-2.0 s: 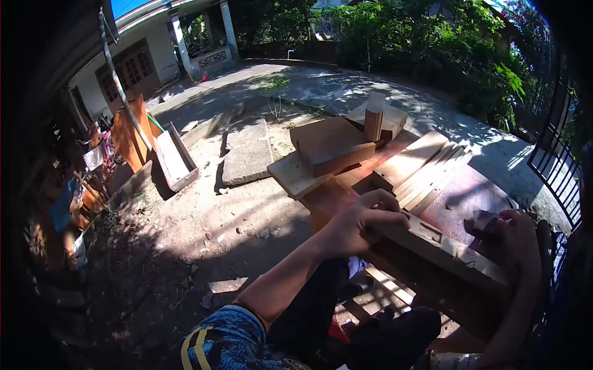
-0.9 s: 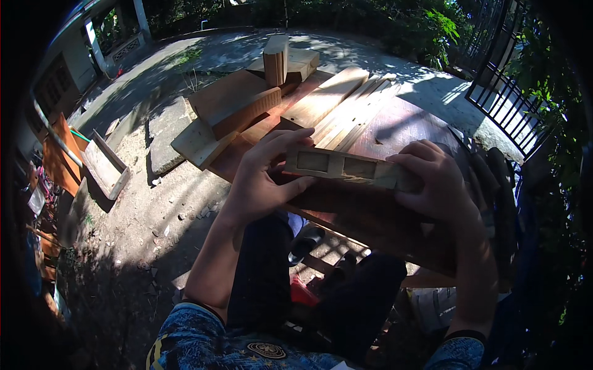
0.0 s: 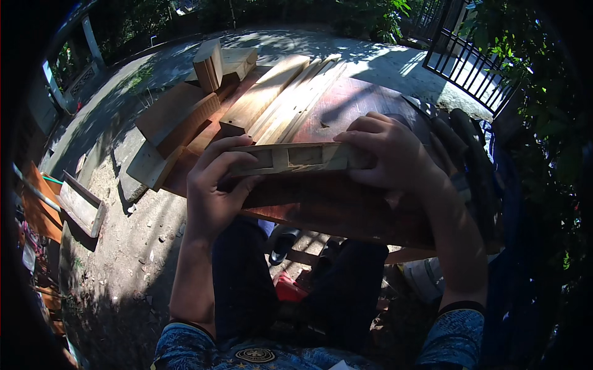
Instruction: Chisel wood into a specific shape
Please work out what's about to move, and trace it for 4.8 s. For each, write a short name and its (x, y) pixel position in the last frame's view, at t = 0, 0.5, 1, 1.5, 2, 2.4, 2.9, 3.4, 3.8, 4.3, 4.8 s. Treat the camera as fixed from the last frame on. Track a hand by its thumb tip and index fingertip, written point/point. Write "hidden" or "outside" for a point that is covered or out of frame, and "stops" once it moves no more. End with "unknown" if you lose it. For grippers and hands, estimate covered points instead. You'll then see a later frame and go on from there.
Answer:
wooden bar with two mortises: (306, 157) (340, 157) (334, 168) (326, 170) (331, 171) (328, 168) (333, 171) (325, 172) (330, 171) (327, 173) (324, 165)
wood-handled chisel: hidden (439, 126) (470, 74) (328, 85) (288, 109) (265, 118) (287, 99) (287, 104) (286, 108) (288, 104) (247, 105)
left hand: (254, 179)/(252, 161) (254, 186)/(246, 167) (276, 213)/(265, 163) (277, 216)/(269, 162) (286, 221)/(271, 153) (286, 211)/(272, 161) (284, 213)/(271, 162) (282, 209)/(271, 162) (282, 214)/(272, 163) (282, 211)/(274, 163) (283, 205)/(267, 162)
right hand: (352, 169)/(339, 140) (439, 113)/(446, 105) (492, 66)/(497, 61) (325, 4)/(328, 11) (319, 22)/(321, 53) (282, 29)/(315, 78) (259, 30)/(283, 47) (253, 54)/(265, 56) (255, 58)/(273, 64) (259, 49)/(272, 56) (228, 32)/(268, 54)

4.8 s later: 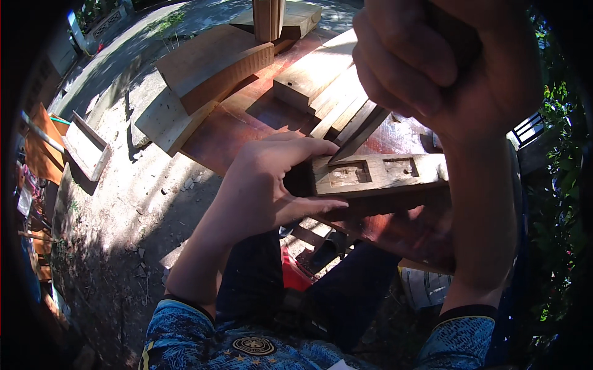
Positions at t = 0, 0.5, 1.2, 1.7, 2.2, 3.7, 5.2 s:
wood-handled chisel: (403, 88) (402, 83) (431, 97) (425, 100) (419, 104) (417, 77) (366, 69)
left hand: (338, 206)/(331, 149) (342, 201)/(336, 150) (344, 200)/(346, 146) (345, 202)/(343, 147) (345, 199)/(340, 149) (336, 194)/(329, 139) (325, 202)/(324, 152)
right hand: outside/(470, 37) outside/(465, 10) (455, 32)/outside (440, 36)/outside (436, 35)/outside outside outside/(365, 7)

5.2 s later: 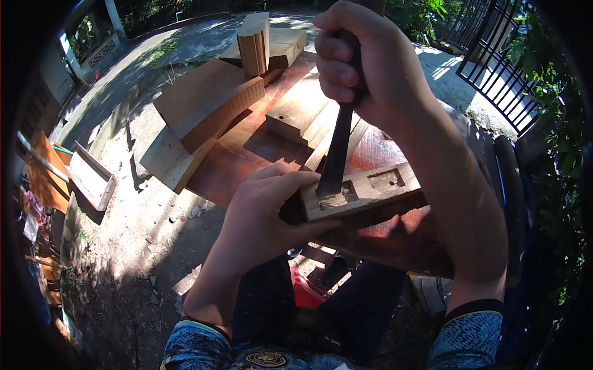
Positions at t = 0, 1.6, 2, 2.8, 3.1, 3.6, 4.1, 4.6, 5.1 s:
wood-handled chisel: (348, 97) (337, 120) (350, 105) (333, 125) (336, 123) (431, 158) (414, 258) (407, 233) (382, 218)
left hand: (325, 224)/(319, 178) (325, 234)/(320, 183) (326, 229)/(319, 180) (329, 239)/(325, 187) (329, 234)/(333, 189) (320, 218)/(348, 180) (325, 201)/(341, 159) (334, 213)/(335, 164) (339, 234)/(335, 186)
right hand: (319, 23)/(341, 36) (305, 57)/(322, 66) (320, 31)/(349, 50) (291, 59)/(300, 67) (290, 44)/(321, 59) (479, 71)/(480, 95) (494, 331)/(496, 269) (499, 276)/(492, 227) (502, 258)/(475, 193)

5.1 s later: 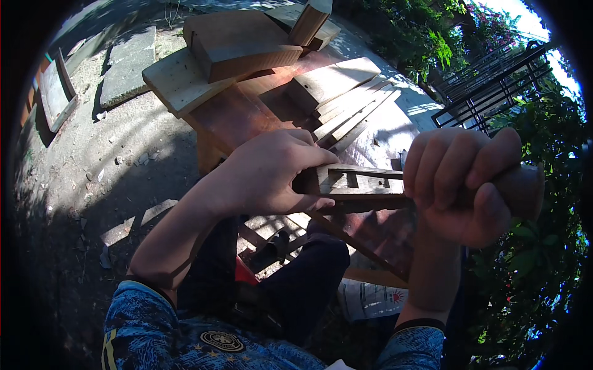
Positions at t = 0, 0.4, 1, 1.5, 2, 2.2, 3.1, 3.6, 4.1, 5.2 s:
wooden bar with two mortises: (385, 185) (385, 185) (378, 188) (384, 189) (377, 186) (376, 187) (372, 189) (373, 186) (370, 190) (344, 178)
wood-handled chisel: (426, 179) (414, 127) (380, 111) (429, 170) (417, 133) (384, 115) (352, 115) (360, 114) (350, 121) (421, 162)
left hand: (326, 207)/(333, 164) (318, 209)/(334, 162) (313, 209)/(331, 164) (320, 210)/(336, 165) (312, 209)/(327, 160) (311, 211)/(324, 163) (308, 213)/(324, 168) (313, 212)/(329, 167) (302, 216)/(325, 173) (297, 186)/(340, 158)
right hand: (497, 199)/(479, 176) (461, 75)/(458, 92) (395, 46)/(400, 62) (492, 160)/(485, 160) (462, 79)/(458, 98) (405, 44)/(414, 72) (349, 50)/(356, 62) (362, 49)/(369, 60) (341, 57)/(350, 70) (399, 170)/(412, 159)

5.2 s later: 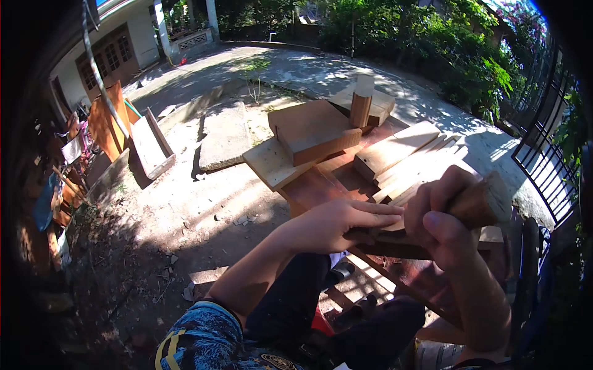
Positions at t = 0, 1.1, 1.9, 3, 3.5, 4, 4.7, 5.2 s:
wooden bar with two mortises: (404, 236) (439, 227) (448, 225) (445, 222) (446, 223) (445, 224) (442, 224) (438, 225)
wood-handled chisel: (445, 211) (421, 288) (450, 274) (447, 270) (449, 273) (448, 276) (444, 263) (453, 262)
left hand: (366, 245)/(399, 220) (372, 241)/(402, 216) (387, 238)/(403, 214) (394, 234)/(416, 208) (394, 240)/(413, 210) (392, 239)/(413, 207) (377, 241)/(404, 208) (391, 246)/(410, 213)
right hand: (425, 221)/(438, 210) (386, 262)/(402, 254) (404, 242)/(412, 239) (405, 245)/(412, 243) (405, 245)/(412, 243) (402, 250)/(410, 243) stops

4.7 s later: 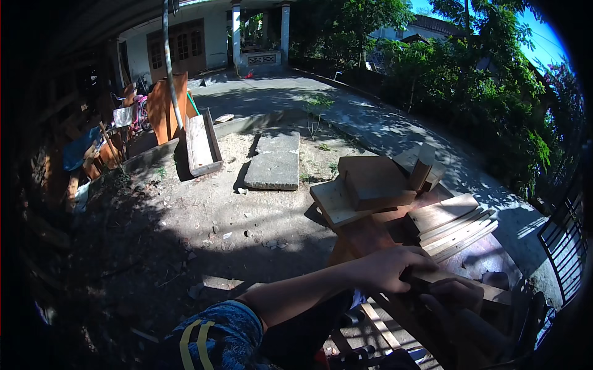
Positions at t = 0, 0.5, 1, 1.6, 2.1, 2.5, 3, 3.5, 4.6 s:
wooden bar with two mortises: (463, 285) (461, 284) (459, 282) (440, 278) (448, 278) (455, 278) hidden hidden hidden
wood-handled chisel: (459, 316) (466, 316) (473, 304) (477, 282) (474, 262) (473, 299) (474, 283) (476, 281) (479, 276)
left hand: (406, 290)/(435, 266) (417, 297)/(439, 271) (422, 291)/(433, 278) (426, 299)/(439, 279) (423, 290)/(440, 276) (423, 295)/(441, 274) (426, 291)/(442, 276) (425, 291)/(440, 277) (415, 296)/(442, 274)
right hand: (424, 299)/(431, 295) (424, 301)/(435, 294) (441, 296)/(448, 291) (440, 294)/(445, 287) (438, 287)/(442, 284) (432, 297)/(438, 292) (435, 292)/(439, 291) (437, 292)/(440, 288) (440, 290)/(444, 287)

